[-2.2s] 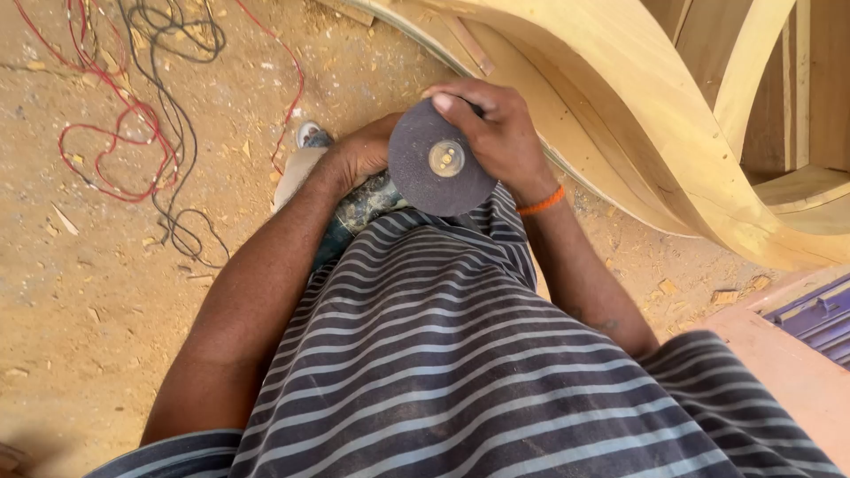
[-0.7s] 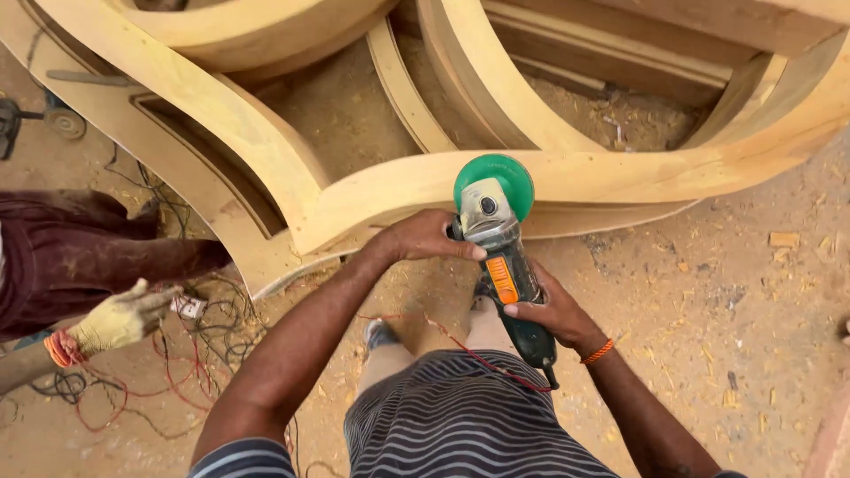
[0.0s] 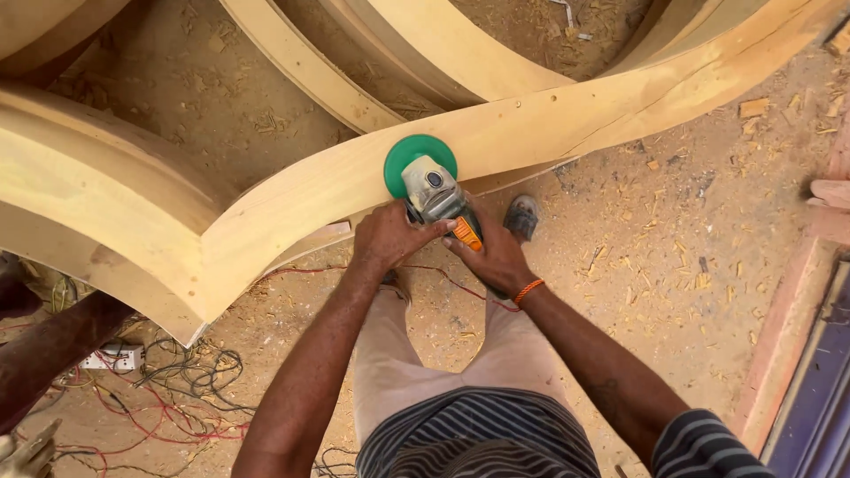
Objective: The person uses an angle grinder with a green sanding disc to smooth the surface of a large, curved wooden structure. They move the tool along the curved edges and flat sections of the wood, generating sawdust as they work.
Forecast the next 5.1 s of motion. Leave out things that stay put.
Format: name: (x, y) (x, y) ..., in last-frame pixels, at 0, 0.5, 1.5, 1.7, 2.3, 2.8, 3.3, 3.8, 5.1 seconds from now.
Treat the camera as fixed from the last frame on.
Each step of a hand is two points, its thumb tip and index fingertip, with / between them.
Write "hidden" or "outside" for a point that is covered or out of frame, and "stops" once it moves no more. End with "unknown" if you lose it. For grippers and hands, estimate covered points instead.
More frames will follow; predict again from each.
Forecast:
angle grinder with green disc: (449, 212) (608, 169) (586, 137) (525, 111) (507, 85) (572, 167) (347, 200) (607, 139) (153, 217)
left hand: (453, 230)/(411, 221) (629, 175)/(570, 163) (601, 138)/(538, 135) (538, 120)/(486, 130) (519, 87)/(471, 99) (593, 174)/(530, 159) (356, 212)/(323, 219) (633, 144)/(565, 138) (147, 220)/(138, 234)
right hand: (446, 242)/(467, 193) (603, 184)/(612, 162) (585, 149)/(594, 122) (528, 129)/(543, 93) (506, 103)/(521, 72) (568, 187)/(572, 173) (358, 230)/(371, 181) (609, 161)/(613, 138) (155, 247)/(166, 199)

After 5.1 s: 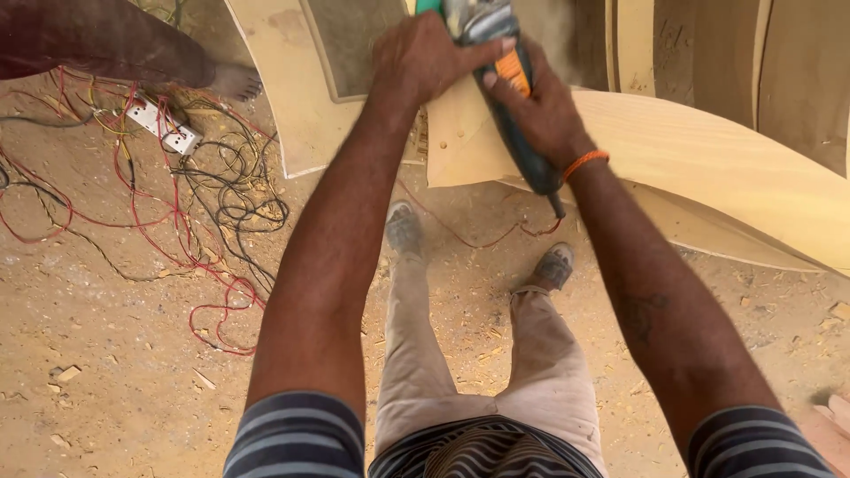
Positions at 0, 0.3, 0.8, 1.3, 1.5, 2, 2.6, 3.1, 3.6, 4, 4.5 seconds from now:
angle grinder with green disc: (499, 53) (492, 201) (547, 178) (453, 103) (431, 13) (466, 157) outside outside outside (437, 127) outside
left hand: (507, 54)/(445, 55) (500, 220)/(451, 206) (554, 190)/(497, 181) (456, 104)/(406, 84) (433, 14)/outside (469, 176)/(462, 116) outside outside outside (432, 132)/(441, 96) outside
right hand: (489, 87)/(512, 45) (488, 229)/(510, 189) (540, 200)/(556, 159) (440, 124)/(477, 98) (413, 24)/(442, 14) (450, 167)/(472, 164) outside outside outside (404, 134)/(443, 150) outside

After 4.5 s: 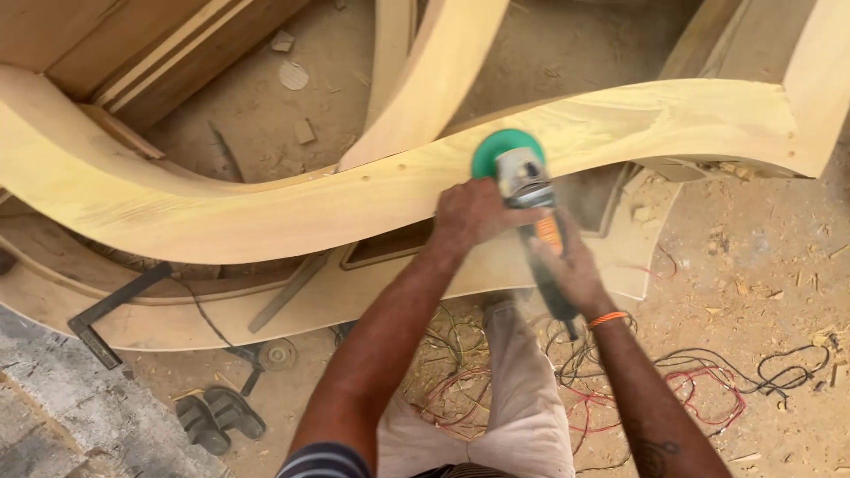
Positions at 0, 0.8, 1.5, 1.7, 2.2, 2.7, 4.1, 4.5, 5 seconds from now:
angle grinder with green disc: (534, 210) (535, 25) (458, 153) (379, 214) (511, 194) (430, 250) (356, 279) (194, 248) outside
left hand: (544, 222)/(492, 211) (545, 22)/(487, 42) (462, 158)/(419, 165) (381, 224)/(349, 229) (517, 200)/(467, 195) (433, 265)/(403, 236) (345, 298)/(333, 264) (163, 261)/(170, 243) outside
right hand: (533, 239)/(551, 200) (534, 57)/(551, 19) (459, 182)/(478, 139) (383, 247)/(398, 197) (508, 219)/(519, 185) (433, 277)/(442, 251) (357, 299)/(377, 267) (195, 273)/(227, 238) outside

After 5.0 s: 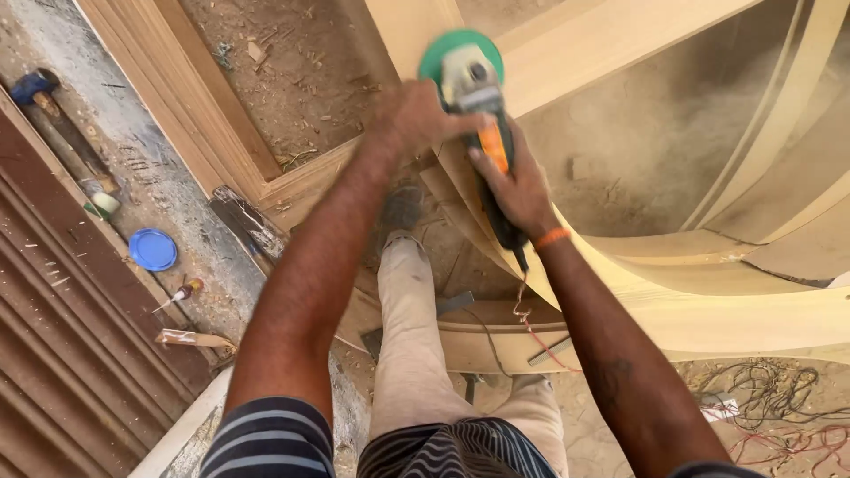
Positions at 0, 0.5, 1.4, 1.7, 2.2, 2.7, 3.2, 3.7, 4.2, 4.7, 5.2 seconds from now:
angle grinder with green disc: (485, 122) (542, 256) (475, 220) (524, 275) (449, 128) (584, 335) (544, 305) (505, 284) (636, 388) (525, 236) outside
left hand: (486, 130)/(435, 120) (551, 269)/(494, 244) (482, 230)/(431, 210) (534, 288)/(480, 258) (458, 133)/(409, 127) (600, 357)/(546, 312) (553, 321)/(505, 270) (509, 299)/(477, 257) (655, 414)/(599, 365) (532, 250)/(478, 225) outside
right hand: (473, 151)/(495, 107) (528, 277)/(556, 244) (473, 256)/(503, 206) (518, 306)/(547, 265) (442, 171)/(476, 123) (567, 359)/(591, 330) (528, 325)/(563, 298) (494, 312)/(535, 277) (621, 408)/(643, 378) (516, 266)/(541, 226) outside

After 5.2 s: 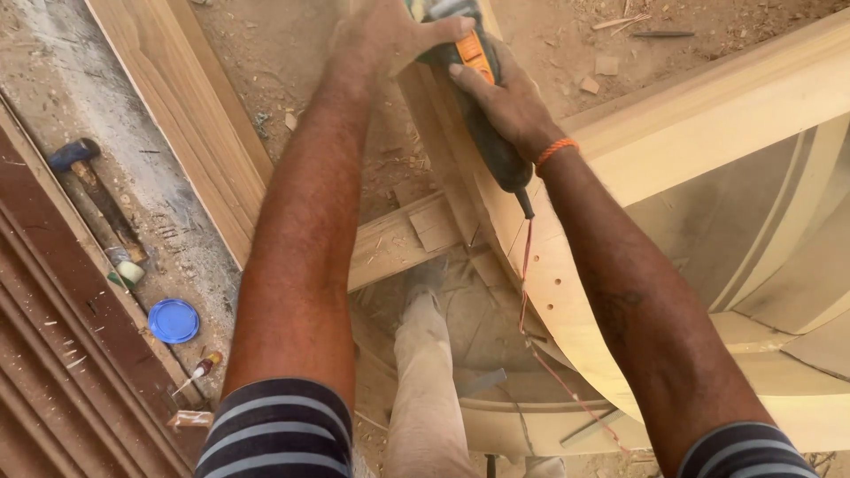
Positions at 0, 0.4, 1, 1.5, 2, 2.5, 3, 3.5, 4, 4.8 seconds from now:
angle grinder with green disc: (471, 53) (537, 202) (566, 267) (783, 172) (581, 268) (585, 323) (677, 444) outside outside outside
left hand: (470, 32)/outside (542, 210)/(486, 197) (581, 286)/(518, 268) (815, 161)/(757, 112) (581, 272)/(534, 245) (585, 331)/(541, 298) (684, 466)/(623, 409) outside outside outside
right hand: (459, 73)/(475, 41) (532, 238)/(547, 198) (566, 302)/(583, 262) (780, 181)/(777, 154) (588, 300)/(609, 248) (591, 358)/(612, 316) outside/(692, 439) outside outside outside

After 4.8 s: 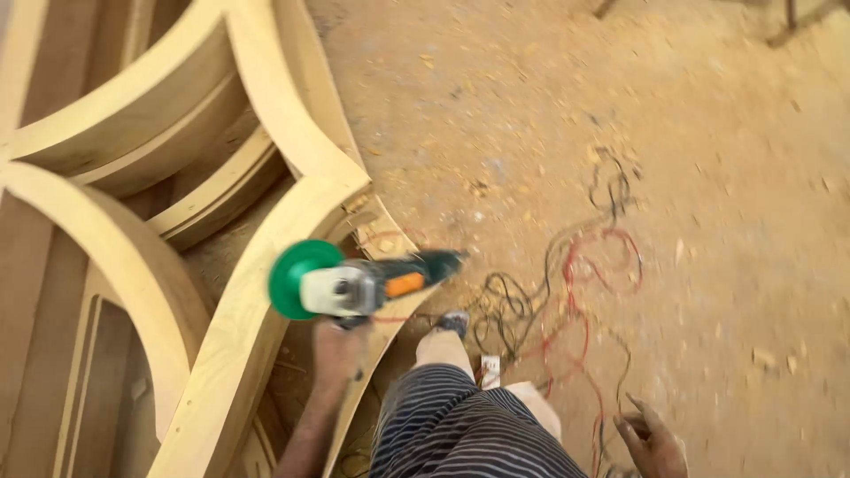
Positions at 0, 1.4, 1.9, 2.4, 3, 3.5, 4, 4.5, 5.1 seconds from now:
angle grinder with green disc: (361, 283) hidden hidden outside outside outside outside outside outside
red power cord: (591, 385) (456, 128) outside outside (393, 16) stops
left hand: (371, 314)/(367, 319) outside outside outside outside outside outside outside outside

